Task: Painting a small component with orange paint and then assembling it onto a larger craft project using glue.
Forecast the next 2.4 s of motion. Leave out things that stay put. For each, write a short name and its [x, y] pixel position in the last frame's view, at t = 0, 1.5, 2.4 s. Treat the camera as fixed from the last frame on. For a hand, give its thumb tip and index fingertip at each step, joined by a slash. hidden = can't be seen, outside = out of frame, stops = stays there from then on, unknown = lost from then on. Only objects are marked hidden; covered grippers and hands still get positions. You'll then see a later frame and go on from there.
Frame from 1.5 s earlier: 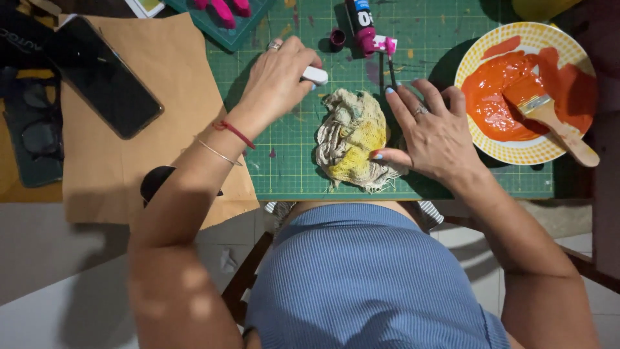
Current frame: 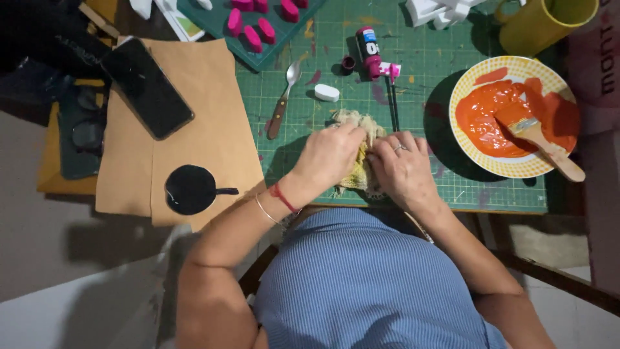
yellow-stained rag: [359, 155] [357, 155] [347, 154]
left hand: [354, 148]/[362, 141] [342, 147]/[356, 140] [363, 134]/[352, 85]
right hand: [373, 161]/[373, 152] [378, 150]/[368, 135] [412, 149]/[405, 99]

